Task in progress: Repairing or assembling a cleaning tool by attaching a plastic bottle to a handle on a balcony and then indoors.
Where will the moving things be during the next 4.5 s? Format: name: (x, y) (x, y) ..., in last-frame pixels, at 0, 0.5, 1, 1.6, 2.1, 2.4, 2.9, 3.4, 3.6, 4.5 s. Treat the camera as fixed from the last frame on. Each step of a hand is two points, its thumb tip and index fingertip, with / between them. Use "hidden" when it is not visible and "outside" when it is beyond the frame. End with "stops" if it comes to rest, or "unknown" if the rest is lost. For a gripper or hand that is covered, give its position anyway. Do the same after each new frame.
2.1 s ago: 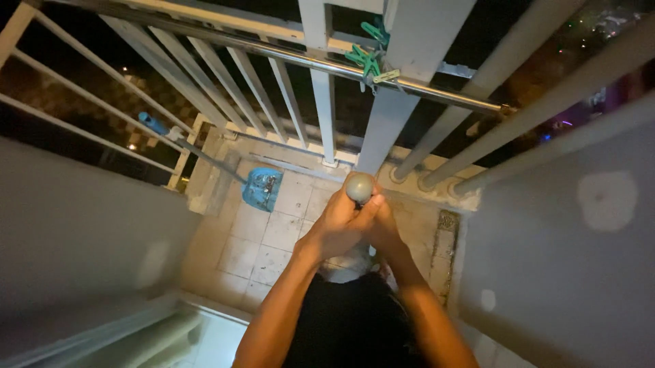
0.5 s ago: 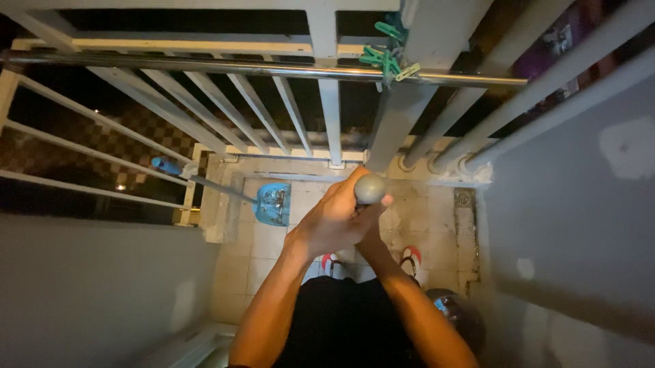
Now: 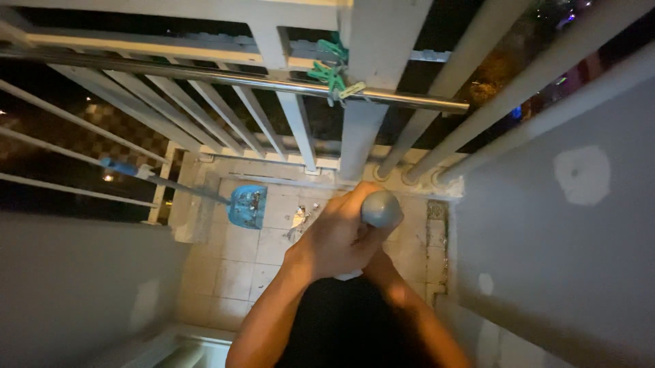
broom with a rounded grey handle tip: (380, 210) (436, 200) (448, 194) (443, 193) (399, 182) (372, 177) (396, 177) (465, 166) (489, 164) (541, 155)
left hand: (397, 225)/(387, 208) (478, 210)/(467, 196) (500, 201)/(490, 197) (488, 208)/(481, 202) (436, 193)/(428, 180) (403, 185)/(396, 177) (428, 184)/(423, 167) (515, 166)/(520, 140) (541, 161)/(551, 138) (618, 150)/(599, 144)
right hand: (371, 219)/(383, 213) (420, 197)/(413, 201) (436, 205)/(433, 201) (425, 202)/(427, 200) (391, 193)/(391, 196) (370, 187)/(368, 195) (369, 195)/(377, 187) (419, 184)/(417, 178) (441, 186)/(439, 177) (504, 182)/(497, 175)

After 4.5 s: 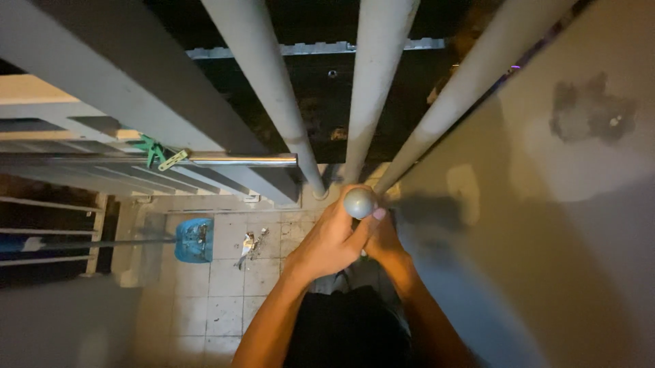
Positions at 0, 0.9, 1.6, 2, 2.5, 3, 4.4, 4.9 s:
broom with a rounded grey handle tip: (359, 203) (329, 200) (257, 215) (220, 221) (212, 231) (221, 237) (227, 247) (187, 246)
left hand: (380, 214)/(375, 203) (345, 208)/(340, 209) (263, 222)/(262, 214) (218, 230)/(218, 221) (185, 258)/(179, 247) (197, 284)/(173, 247) (213, 267)/(209, 258) (159, 268)/(161, 256)
right hand: (354, 224)/(350, 216) (330, 220)/(326, 211) (271, 219)/(261, 215) (235, 224)/(233, 223) (230, 240)/(240, 237) (233, 254)/(232, 238) (247, 245)/(248, 245) (208, 249)/(213, 244)

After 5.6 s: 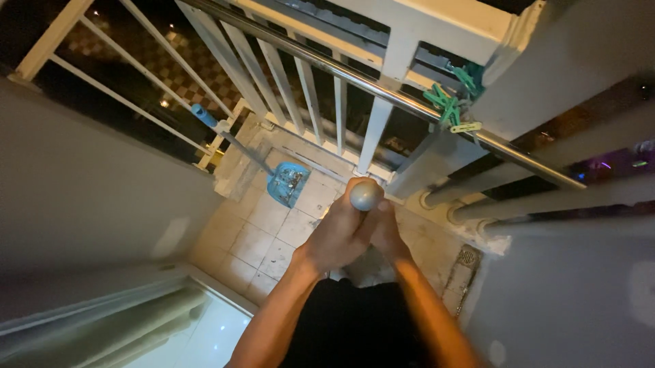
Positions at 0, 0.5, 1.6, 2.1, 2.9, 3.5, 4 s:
broom with a rounded grey handle tip: (364, 196) (338, 193) (366, 223) (385, 261) (394, 255) (327, 215) (280, 207)
left hand: (385, 207)/(385, 200) (345, 206)/(344, 189) (376, 249)/(374, 231) (416, 285)/(408, 275) (432, 286)/(425, 275) (347, 233)/(342, 231) (283, 224)/(278, 210)
right hand: (376, 197)/(363, 203) (325, 203)/(328, 193) (351, 227)/(348, 222) (398, 256)/(376, 251) (393, 254)/(383, 248) (341, 212)/(334, 218) (291, 213)/(295, 209)

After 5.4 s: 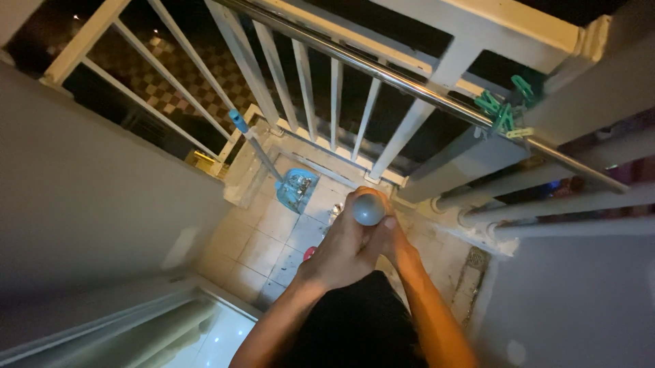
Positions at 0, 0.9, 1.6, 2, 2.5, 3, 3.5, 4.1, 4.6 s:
broom with a rounded grey handle tip: (367, 210) (405, 230) (383, 195) (360, 177) (356, 163) (368, 174) stops
left hand: (391, 223)/(380, 201) (439, 248)/(434, 241) (413, 206)/(408, 203) (380, 182)/(379, 179) (372, 167)/(369, 169) (378, 174)/(373, 172) (381, 183)/(380, 174) (389, 184)/(382, 181) (386, 186)/(379, 181)
right hand: (360, 209)/(357, 204) (391, 237)/(391, 227) (372, 206)/(373, 207) (374, 191)/(364, 186) (352, 173)/(350, 171) (351, 186)/(355, 174) (368, 191)/(363, 179) (366, 192)/(361, 195) (360, 187)/(357, 183)

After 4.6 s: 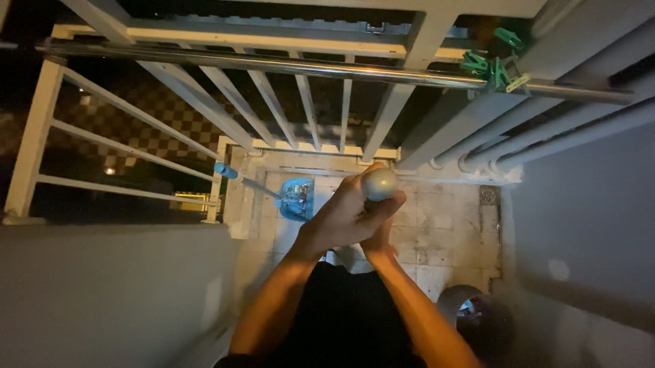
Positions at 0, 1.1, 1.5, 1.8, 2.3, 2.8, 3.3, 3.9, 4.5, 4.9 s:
broom with a rounded grey handle tip: (380, 184) (383, 187) (392, 189) (422, 192) (420, 192) (396, 204) (367, 199) (336, 179) (308, 186) (308, 198)
left hand: (404, 202)/(393, 198) (402, 206)/(392, 202) (418, 201)/(410, 190) (455, 196)/(439, 189) (470, 195)/(460, 197) (436, 208)/(428, 202) (391, 202)/(390, 197) (340, 184)/(340, 182) (296, 194)/(301, 190) (309, 203)/(308, 209)
right hand: (368, 195)/(363, 190) (372, 194)/(357, 193) (416, 196)/(404, 192) (452, 194)/(438, 186) (409, 194)/(405, 196) (395, 205)/(395, 198) (370, 202)/(366, 195) (334, 181)/(332, 183) (330, 182)/(323, 181) (338, 193)/(329, 191)

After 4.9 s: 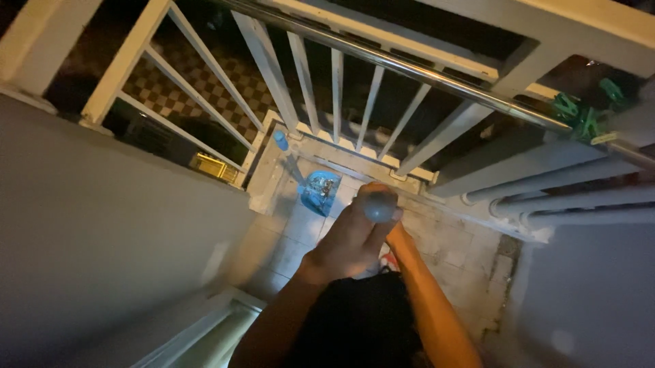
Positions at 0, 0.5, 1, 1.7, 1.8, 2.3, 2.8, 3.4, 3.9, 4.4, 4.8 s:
broom with a rounded grey handle tip: (379, 206) (420, 235) (452, 245) (429, 240) (422, 240) (367, 240) (338, 233) (363, 237) (379, 242) (377, 229) (360, 210)
left hand: (400, 215)/(392, 219) (452, 255)/(445, 243) (495, 278)/(490, 269) (482, 271)/(473, 264) (469, 270)/(462, 265) (399, 264)/(396, 254) (356, 260)/(355, 253) (378, 274)/(371, 254) (412, 274)/(400, 257) (414, 256)/(409, 249) (389, 221)/(386, 223)
right hand: (397, 210)/(389, 205) (414, 226)/(401, 220) (430, 241)/(431, 232) (411, 235)/(413, 231) (404, 232)/(403, 227) (360, 231)/(354, 220) (335, 219)/(326, 217) (345, 216)/(343, 218) (366, 227)/(362, 226) (371, 230)/(377, 231) (353, 217)/(358, 217)

